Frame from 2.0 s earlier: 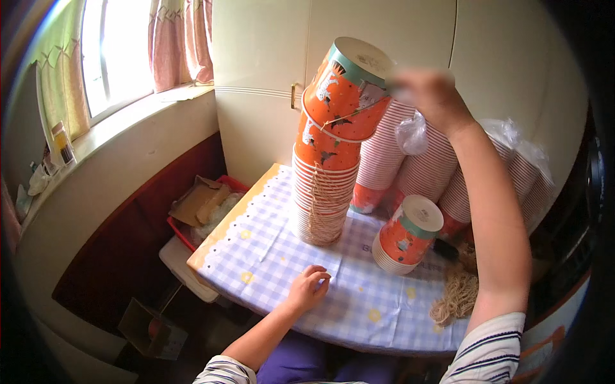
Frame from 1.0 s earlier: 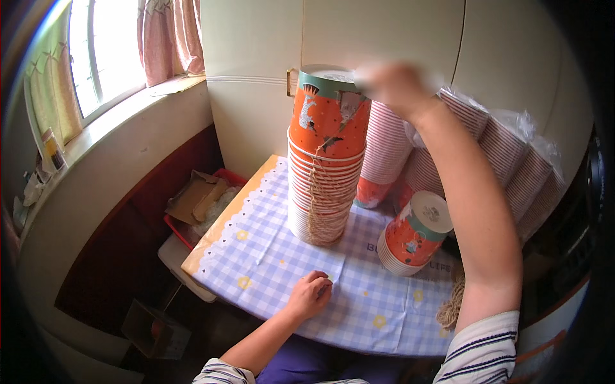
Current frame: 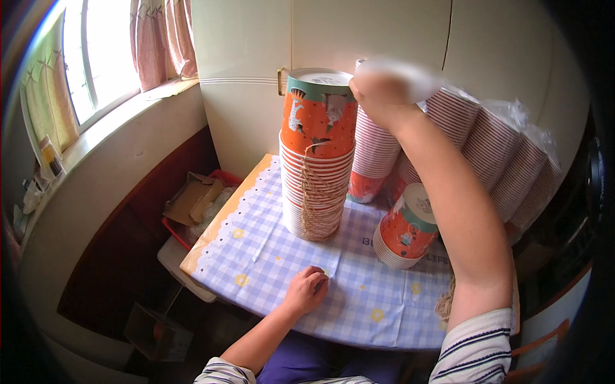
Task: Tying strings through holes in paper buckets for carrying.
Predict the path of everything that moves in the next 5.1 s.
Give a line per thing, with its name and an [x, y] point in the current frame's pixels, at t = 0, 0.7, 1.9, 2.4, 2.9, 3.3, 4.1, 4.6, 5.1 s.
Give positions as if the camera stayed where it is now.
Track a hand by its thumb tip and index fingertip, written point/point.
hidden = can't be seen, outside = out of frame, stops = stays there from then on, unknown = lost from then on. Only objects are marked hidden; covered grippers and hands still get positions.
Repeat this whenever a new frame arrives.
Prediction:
orange paper bucket with green base: [409, 222] [411, 221] [410, 218] [456, 196] [414, 284] [387, 278] [396, 282] stops
left hand: [326, 283]/[325, 279] [325, 281]/[325, 278] [399, 255]/[373, 232] [398, 255]/[377, 232] [360, 259]/[367, 254] [352, 271]/[350, 262] [353, 273]/[351, 261] [344, 277]/[342, 269] [342, 279]/[341, 272]
right hand: [365, 91]/[361, 88] [414, 221]/[423, 211] [416, 210]/[421, 210] [481, 205]/[484, 204] [444, 291]/[435, 278] [408, 290]/[397, 288] [453, 290]/[449, 283] [464, 272]/[465, 272] [536, 199]/[534, 202]

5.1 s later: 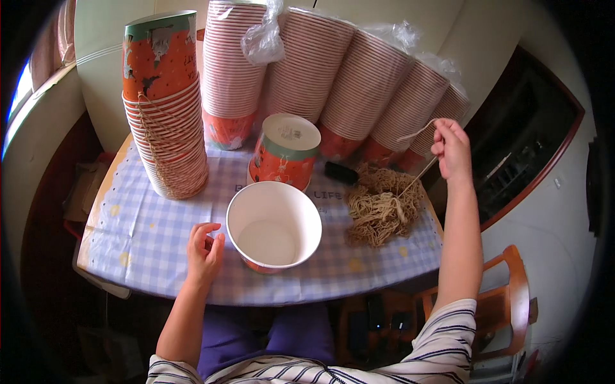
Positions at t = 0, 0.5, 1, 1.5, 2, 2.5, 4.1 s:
piece of twine string: [432, 144] [403, 174] [313, 287] [317, 283] [307, 295] [285, 298] [266, 226]
left hand: [220, 236]/[216, 228] [212, 241]/[211, 235] [276, 304]/[293, 282] [294, 302]/[303, 303] [288, 304]/[295, 306] [270, 296]/[283, 301] [237, 233]/[242, 222]
right hand: [437, 118]/[435, 122] [413, 157]/[411, 158] [325, 283]/[323, 279] [334, 269]/[333, 266] [293, 318]/[282, 288] [293, 297]/[290, 293] [250, 223]/[251, 223]

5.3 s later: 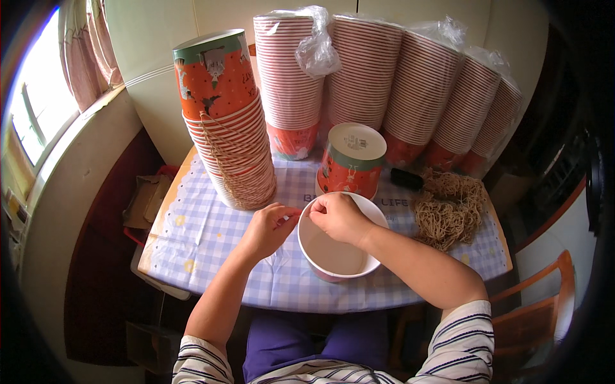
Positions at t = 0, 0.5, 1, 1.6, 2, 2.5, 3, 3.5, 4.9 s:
piece of twine string: [309, 213] [308, 215] [303, 216] [305, 264] [313, 275] [323, 281] [323, 282] [321, 281] [317, 273]
left hand: [297, 219]/[300, 213] [298, 220]/[301, 213] [296, 221]/[300, 214] [288, 278]/[290, 282] [301, 295]/[307, 301] [318, 300]/[322, 304] [321, 303]/[320, 297] [313, 288]/[318, 275] [311, 279]/[312, 283]
right hand: [312, 213]/[315, 217] [313, 216]/[317, 218] [310, 215]/[312, 217] [319, 299]/[330, 271] [339, 270]/[338, 253] [329, 304]/[331, 300] [322, 298]/[326, 294] [325, 296]/[329, 292] [322, 277]/[322, 273]

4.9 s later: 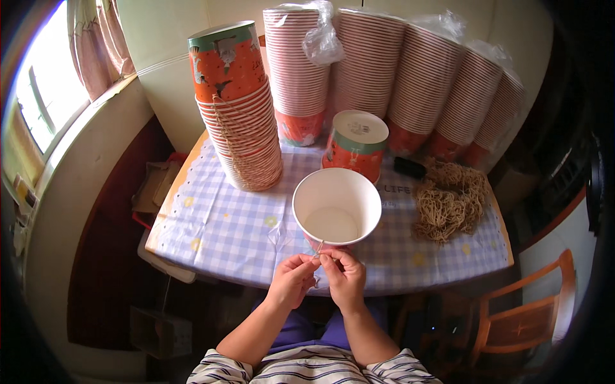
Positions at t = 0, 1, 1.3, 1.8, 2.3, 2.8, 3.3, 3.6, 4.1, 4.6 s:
left hand: [313, 258]/[312, 262] [320, 259]/[320, 260] [317, 263]/[313, 255] [314, 264]/[315, 254] [314, 261]/[315, 255] [318, 260]/[316, 250] [317, 252]/[320, 250] [320, 252]/[320, 252] [314, 245]/[317, 246] [317, 246]/[317, 245]
right hand: [323, 256]/[323, 252] [327, 255]/[323, 255] [328, 254]/[323, 254] [325, 256]/[321, 257] [326, 255]/[322, 257] [324, 251]/[322, 255] [325, 253]/[324, 256] [327, 250]/[328, 249] [334, 250]/[336, 244] [324, 247]/[328, 245]

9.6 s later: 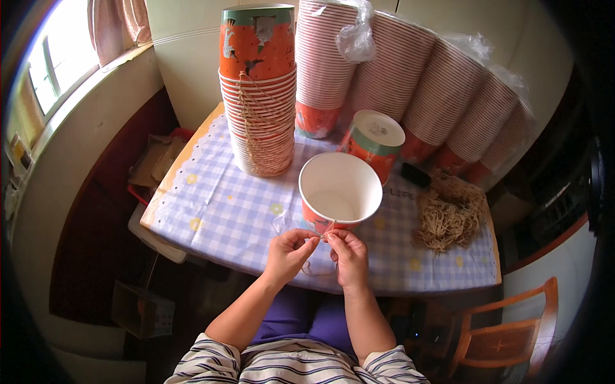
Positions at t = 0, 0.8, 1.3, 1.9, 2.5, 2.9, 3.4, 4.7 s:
left hand: [315, 237]/[315, 237] [320, 243]/[317, 239] [320, 245]/[318, 240] [315, 245]/[317, 244] [315, 245]/[317, 245] [317, 251]/[318, 252] [321, 262]/[321, 261] [316, 248]/[315, 238]
right hand: [331, 234]/[328, 233] [338, 235]/[333, 236] [333, 234]/[328, 235] [335, 234]/[330, 234] [337, 232]/[332, 232] [323, 247]/[322, 245] [330, 236]/[327, 236] [334, 236]/[330, 235]

